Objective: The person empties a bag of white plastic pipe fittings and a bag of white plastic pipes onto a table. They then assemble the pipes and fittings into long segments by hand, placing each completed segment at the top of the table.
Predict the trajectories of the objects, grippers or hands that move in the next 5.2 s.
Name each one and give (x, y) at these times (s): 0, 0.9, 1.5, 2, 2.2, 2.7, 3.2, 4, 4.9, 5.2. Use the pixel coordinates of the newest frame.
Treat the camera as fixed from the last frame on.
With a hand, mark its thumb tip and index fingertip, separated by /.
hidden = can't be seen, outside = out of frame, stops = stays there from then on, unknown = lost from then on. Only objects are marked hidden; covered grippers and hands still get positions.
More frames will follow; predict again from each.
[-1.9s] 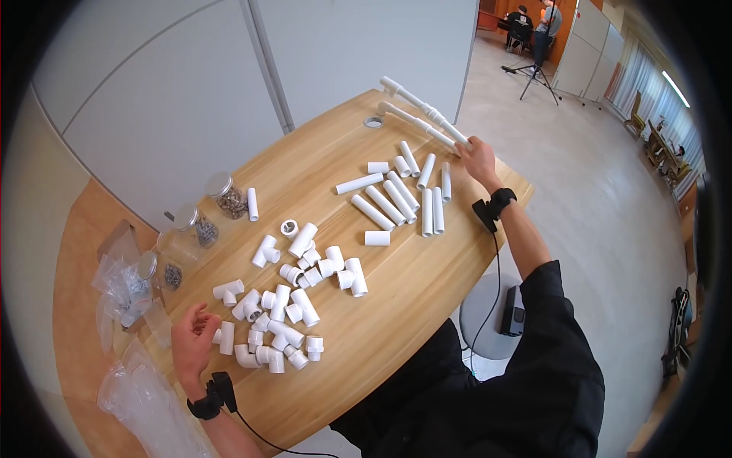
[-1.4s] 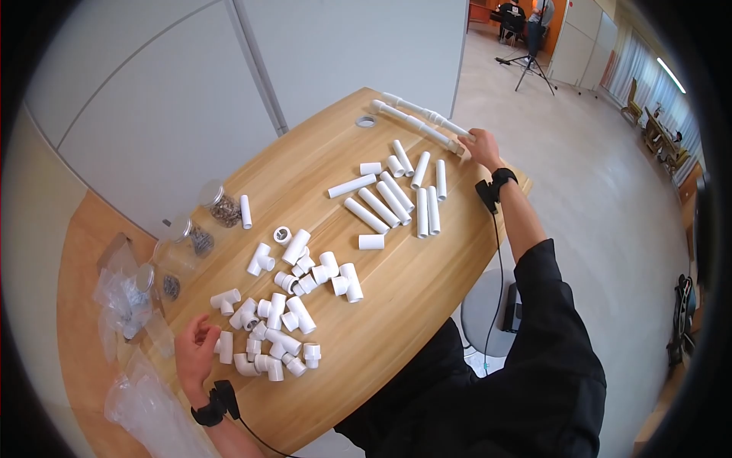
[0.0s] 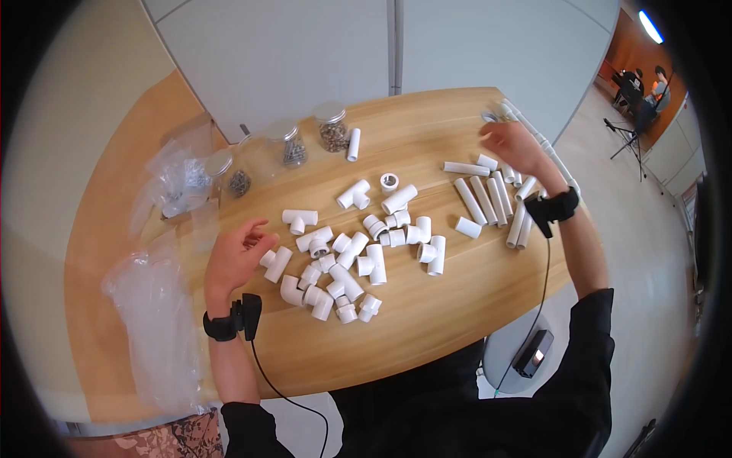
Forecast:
white plastic tee fitting: (300, 219) (301, 220) (302, 215) (304, 208) (311, 219) (320, 220) (311, 229) (313, 237) (276, 218) (281, 222)
short white plastic pipe: (465, 168) (465, 168) (465, 168) (465, 168) (459, 170) (413, 140) (350, 198) (341, 232) (308, 194) (314, 202)
left hand: (274, 239)/(266, 224) (292, 231)/(288, 212) (311, 228)/(302, 212) (303, 199)/(310, 201) (308, 201)/(316, 210) (325, 212)/(326, 213) (332, 224)/(321, 218) (325, 239)/(308, 234) (288, 214)/(272, 220) (296, 218)/(280, 224)
right hand: (485, 144)/(484, 137) (384, 180)/(386, 169) (410, 167)/(411, 157) (458, 157)/(458, 147) (453, 171)/(454, 164) (412, 142)/(415, 124) (360, 195)/(366, 181) (336, 228)/(349, 227) (380, 171)/(397, 156) (384, 186)/(391, 171)

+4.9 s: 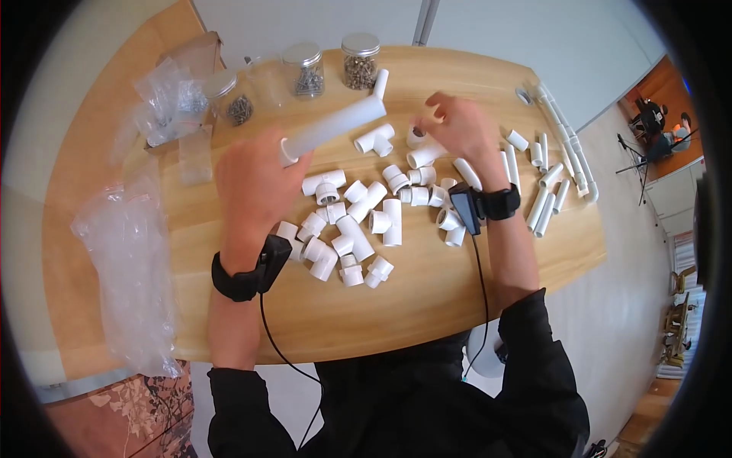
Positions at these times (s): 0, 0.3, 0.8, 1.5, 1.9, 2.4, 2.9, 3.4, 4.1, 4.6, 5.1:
white plastic tee fitting: (285, 152) (290, 158) (303, 164) (295, 160) (260, 146) (258, 145) (252, 143) (251, 142) (272, 153) (290, 157) (292, 163)
short white plastic pipe: (334, 127) (339, 138) (352, 144) (341, 146) (301, 123) (296, 123) (291, 117) (291, 120) (318, 136) (335, 149) (338, 157)
white female threaded adapter: (416, 135) (422, 130) (411, 120) (397, 130) (353, 101) (349, 100) (342, 88) (345, 91) (370, 125) (384, 142) (388, 153)
white male threaded adapter: (422, 176) (422, 176) (422, 176) (422, 176) (422, 176) (422, 176) (422, 176) (422, 176) (416, 172) (429, 142) (445, 147)
left hand: (304, 149)/(282, 153) (313, 155)/(291, 159) (324, 161)/(302, 167) (311, 158)/(294, 161) (278, 141)/(256, 146) (283, 143)/(258, 144) (279, 138)/(254, 142) (281, 138)/(254, 142) (296, 151)/(276, 148) (318, 164)/(293, 161) (325, 168)/(304, 166)
right hand: (415, 119)/(434, 108) (413, 136)/(421, 123) (420, 122)/(410, 105) (407, 140)/(404, 113) unknown

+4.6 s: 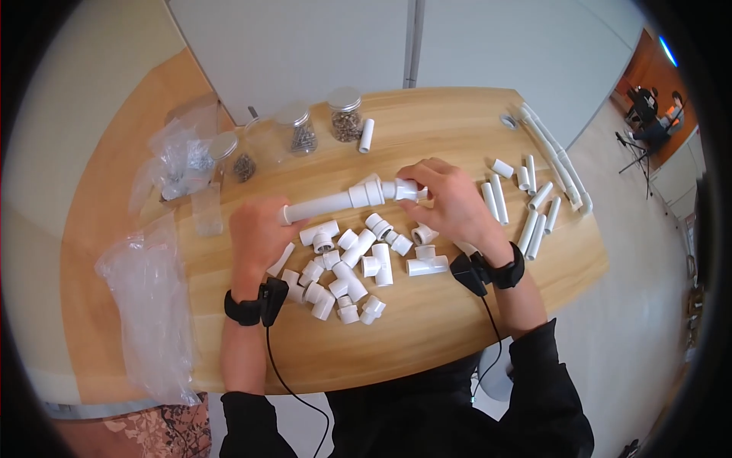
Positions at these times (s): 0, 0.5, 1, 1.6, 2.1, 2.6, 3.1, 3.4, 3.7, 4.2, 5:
white plastic tee fitting: (285, 214) (286, 220) (286, 222) (285, 227) (286, 226) (284, 235) (282, 223) (282, 221) (277, 226) (281, 225) (283, 225)
short white plastic pipe: (321, 205) (323, 212) (322, 214) (322, 218) (322, 219) (318, 225) (318, 216) (318, 215) (310, 218) (313, 219) (317, 218)
white female threaded adapter: (366, 194) (370, 203) (372, 201) (370, 205) (369, 209) (363, 212) (368, 207) (368, 207) (356, 207) (359, 208) (364, 209)
white male threaded adapter: (403, 190) (411, 195) (412, 193) (409, 198) (409, 199) (412, 201) (421, 197) (419, 195) (437, 179) (419, 201) (421, 198)
left hand: (309, 218)/(288, 217) (314, 222)/(297, 221) (315, 226)/(299, 224) (313, 233)/(299, 231) (314, 235)/(301, 230) (313, 242)/(302, 239) (305, 229)/(294, 223) (301, 224)/(289, 218) (304, 229)/(291, 230) stops
right hand: (409, 202)/(407, 179) (414, 208)/(402, 178) (409, 207)/(406, 182) (405, 213)/(402, 185) (406, 213)/(407, 189) (412, 221)/(410, 196) (416, 215)/(421, 190) (413, 207)/(418, 191) (442, 206)/(441, 188) (421, 221)/(417, 192) (419, 212)/(421, 194)

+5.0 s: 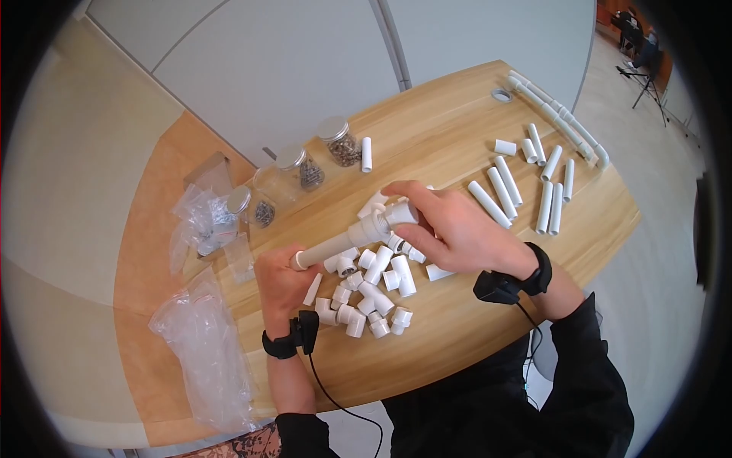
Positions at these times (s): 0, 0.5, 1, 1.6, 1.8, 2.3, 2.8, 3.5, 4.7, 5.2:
white plastic tee fitting: (299, 261) (296, 259) (297, 260) (269, 298) (268, 296) (261, 292) (261, 291) (262, 290) (274, 287) (272, 305)
short white plastic pipe: (327, 248) (327, 247) (324, 248) (312, 284) (312, 282) (307, 278) (307, 278) (308, 277) (319, 277) (314, 281)
white female threaded adapter: (368, 230) (371, 227) (363, 230) (353, 269) (355, 268) (351, 264) (345, 267) (352, 266) (362, 268) (360, 257)
white male threaded adapter: (400, 214) (401, 216) (393, 220) (376, 259) (377, 262) (371, 257) (368, 262) (374, 259) (385, 263) (382, 247)
left hand: (319, 260)/(308, 262) (316, 259)/(302, 260) (316, 260)/(306, 260) (362, 275)/(344, 267) (363, 273)/(341, 272) (355, 274)/(336, 267) (372, 278)/(345, 266) (363, 276)/(341, 267) (367, 277)/(353, 260) (369, 273)/(358, 247)
right hand: (400, 228)/(403, 208) (398, 217)/(416, 216) (397, 237)/(388, 208) (372, 274)/(380, 258) (374, 261)/(385, 253) (372, 258)/(385, 250) (375, 269)/(368, 249) (376, 266)/(387, 253) (382, 239)/(384, 246) (376, 256)/(384, 241)

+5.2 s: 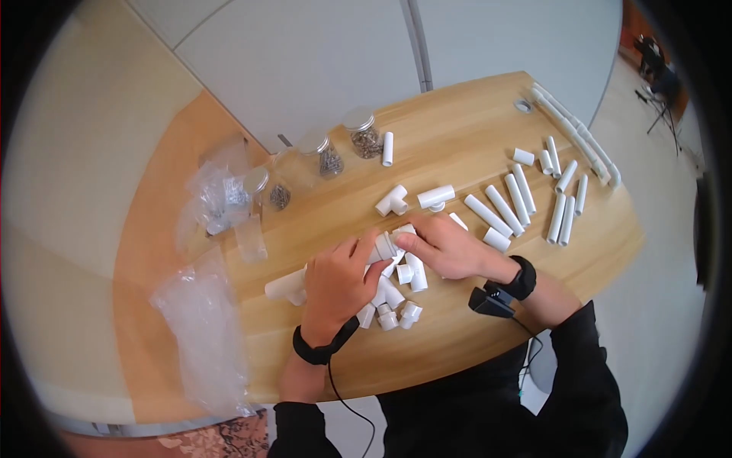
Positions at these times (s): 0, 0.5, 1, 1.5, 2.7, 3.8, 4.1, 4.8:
white plastic tee fitting: (286, 287) (282, 268) (293, 278) (305, 289) (296, 290) (292, 278) (297, 282) (288, 282)
short white plastic pipe: (332, 267) (335, 248) (354, 267) (359, 262) (348, 263) (339, 254) (338, 257) (326, 254)
white female threaded adapter: (380, 246) (378, 234) (374, 258) (381, 247) (389, 241) (380, 232) (381, 234) (360, 232)
white male threaded adapter: (403, 238) (400, 227) (394, 253) (402, 239) (407, 230) (399, 223) (400, 225) (381, 222)
short white plastic pipe: (488, 215) (488, 215) (488, 215) (488, 215) (488, 215) (487, 214) (484, 176) (426, 191)
left hand: (387, 263)/(378, 236) (372, 251)/(372, 219) (379, 279)/(382, 245) (386, 267)/(379, 229) (388, 257)/(383, 224) (386, 244)/(372, 219) (396, 250)/(379, 219) (374, 247)/(363, 218)
right hand: (397, 246)/(405, 233) (402, 239)/(407, 222) (399, 268)/(396, 237) (403, 246)/(409, 230) (403, 229)/(403, 230) (483, 214)/(486, 201) (477, 185)/(473, 157) (420, 191)/(432, 165)

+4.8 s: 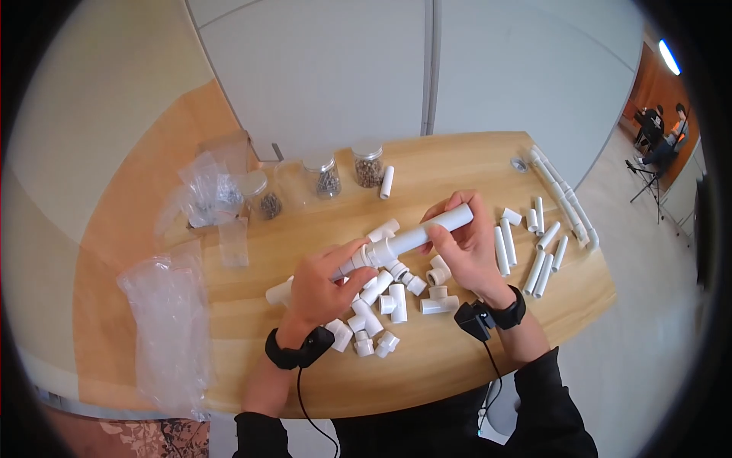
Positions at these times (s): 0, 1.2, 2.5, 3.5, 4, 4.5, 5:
white plastic tee fitting: (280, 293) (214, 301) (245, 294) (252, 288) (383, 143) (530, 152) (530, 162)
short white plastic pipe: (324, 273) (260, 273) (301, 277) (306, 281) (427, 166) (545, 169) (544, 178)
white female threaded adapter: (361, 258) (297, 255) (338, 267) (343, 277) (462, 187) (557, 187) (556, 193)
white male threaded adapter: (383, 252) (319, 248) (358, 263) (363, 275) (482, 200) (563, 194) (562, 200)
short white plastic pipe: (430, 230) (359, 232) (401, 255) (406, 273) (520, 222) (575, 212) (574, 216)
white plastic elbow fitting: (439, 270) (439, 270) (443, 243) (448, 265) (526, 233) (581, 225) (580, 230)
left hand: (372, 274)/(366, 244) (311, 264)/(300, 238) (350, 278)/(344, 259) (369, 292)/(330, 280) (364, 286)/(329, 233) (356, 284)/(344, 248) (360, 286)/(349, 253)
right hand: (429, 230)/(443, 208) (434, 265)/(442, 248) (449, 257)/(433, 232) (453, 270)/(438, 252) (519, 240)/(525, 228) (575, 224)/(581, 220) (575, 231)/(581, 229)

